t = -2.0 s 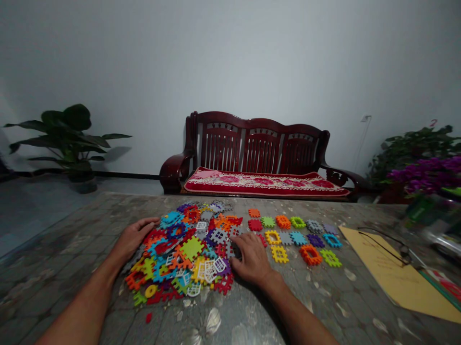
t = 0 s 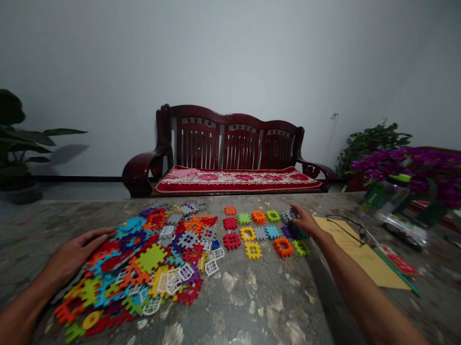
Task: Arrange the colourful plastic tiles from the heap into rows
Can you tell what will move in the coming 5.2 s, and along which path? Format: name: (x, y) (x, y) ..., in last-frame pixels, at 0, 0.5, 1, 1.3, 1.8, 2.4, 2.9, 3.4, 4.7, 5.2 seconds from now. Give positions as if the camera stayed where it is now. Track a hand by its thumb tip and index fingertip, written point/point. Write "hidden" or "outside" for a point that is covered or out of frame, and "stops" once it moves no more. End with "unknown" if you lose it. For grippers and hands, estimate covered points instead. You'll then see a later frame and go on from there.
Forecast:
left hand: (110, 233)/(113, 234) (110, 233)/(114, 233) (112, 233)/(115, 233) (114, 232)/(117, 233) (114, 233)/(116, 232) (115, 232)/(117, 232) (114, 233)/(117, 232) (116, 232)/(117, 232) (116, 232)/(119, 232) (117, 236)/(122, 232)
right hand: (294, 221)/(287, 206) (294, 222)/(288, 207) (271, 216)/(267, 208) (225, 235)/(217, 228) (194, 247)/(195, 226) (193, 246)/(198, 224) (200, 253)/(192, 238) (196, 252)/(192, 236) (199, 248)/(181, 241) (198, 254)/(181, 240)

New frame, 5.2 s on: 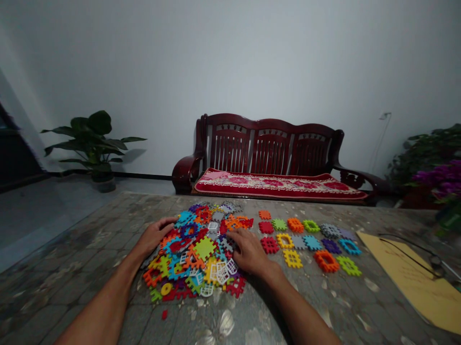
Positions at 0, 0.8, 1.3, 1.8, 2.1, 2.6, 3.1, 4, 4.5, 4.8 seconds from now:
grey window tile: (232, 241) (274, 230) (329, 225) (330, 229) (330, 228) (325, 228) (326, 227) (274, 208) stops
right hand: (239, 251)/(224, 236) (278, 240)/(270, 220) (330, 231)/(327, 218) (336, 238)/(329, 224) (339, 238)/(326, 220) (336, 238)/(318, 220) (334, 236)/(319, 220) (281, 217)/(270, 201) (280, 218)/(271, 204) (284, 217)/(274, 200)

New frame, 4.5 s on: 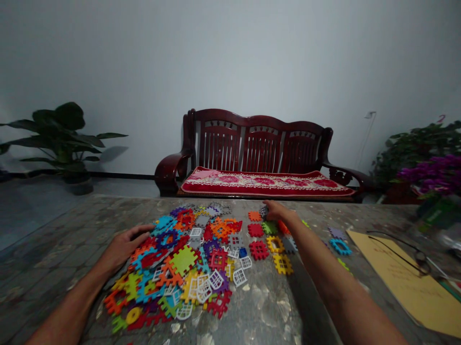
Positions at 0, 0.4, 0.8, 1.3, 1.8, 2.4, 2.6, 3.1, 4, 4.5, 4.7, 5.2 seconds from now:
blue frame tile: (340, 247) (340, 247) (340, 247) (335, 243) (287, 205) (278, 210) (278, 211) stops
lavender solid tile: (336, 233) (336, 233) (336, 233) (336, 233) (336, 233) (336, 233) (336, 233) (330, 231) (318, 228) (285, 274) (281, 276) (289, 260)
yellow window tile: (283, 265) (283, 265) (283, 265) (283, 265) (283, 265) (283, 265) (283, 265) (283, 265) (283, 265) (279, 260) (272, 268) (276, 270)
right hand: (271, 219)/(261, 204) (275, 217)/(265, 200) (342, 245)/(321, 228) (344, 252)/(327, 239) (290, 215)/(282, 200) (282, 218)/(273, 205) (282, 219)/(272, 208) (316, 223)/(313, 215) (312, 225)/(309, 218) (288, 283)/(277, 267) (286, 281)/(276, 267) (291, 261)/(291, 260)

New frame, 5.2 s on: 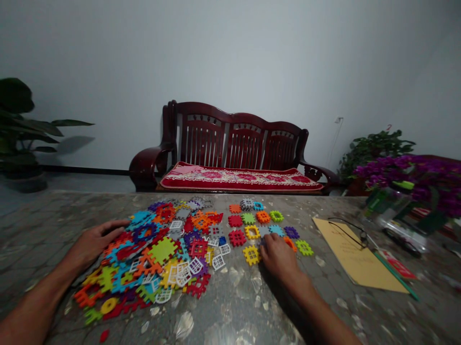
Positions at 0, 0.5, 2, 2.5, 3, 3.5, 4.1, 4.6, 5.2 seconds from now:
right hand: (264, 246)/(265, 245) (255, 258)/(248, 252) (298, 240)/(288, 232) (305, 249)/(294, 234) (303, 253)/(291, 242) (257, 260)/(242, 250) (271, 257)/(260, 247) (271, 255)/(261, 246) (207, 247)/(197, 235)

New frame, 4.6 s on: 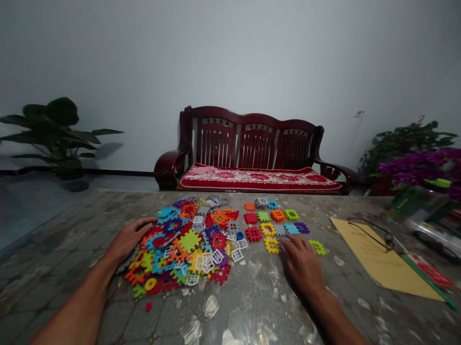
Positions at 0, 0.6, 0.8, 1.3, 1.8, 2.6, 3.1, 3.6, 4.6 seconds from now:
red frame tile: (218, 241) (218, 241) (218, 241) (226, 233) (226, 245) (223, 244) (253, 228) (254, 231) hidden
right hand: (288, 252)/(277, 242) (226, 240)/(217, 230) (224, 244)/(217, 229) (231, 237)/(223, 234) (238, 253)/(225, 237) (226, 253)/(218, 233) (259, 236)/(252, 214) (260, 241)/(252, 221) (240, 246)/(230, 232)

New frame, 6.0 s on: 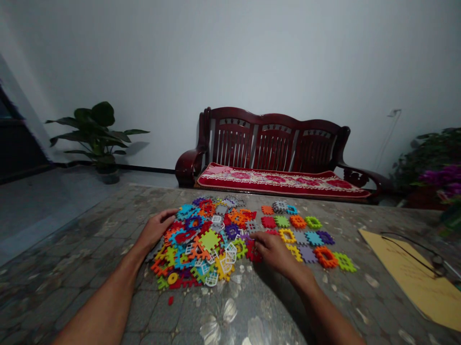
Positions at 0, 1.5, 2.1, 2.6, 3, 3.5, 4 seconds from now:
red window tile: (253, 250) (246, 249) (245, 254) (245, 243) (245, 245) (249, 240) (273, 236)
right hand: (257, 245)/(247, 239) (246, 249)/(243, 244) (256, 262)/(238, 243) (246, 253)/(244, 233) (247, 258)/(245, 233) (254, 250)/(246, 228) (282, 246)/(273, 221)

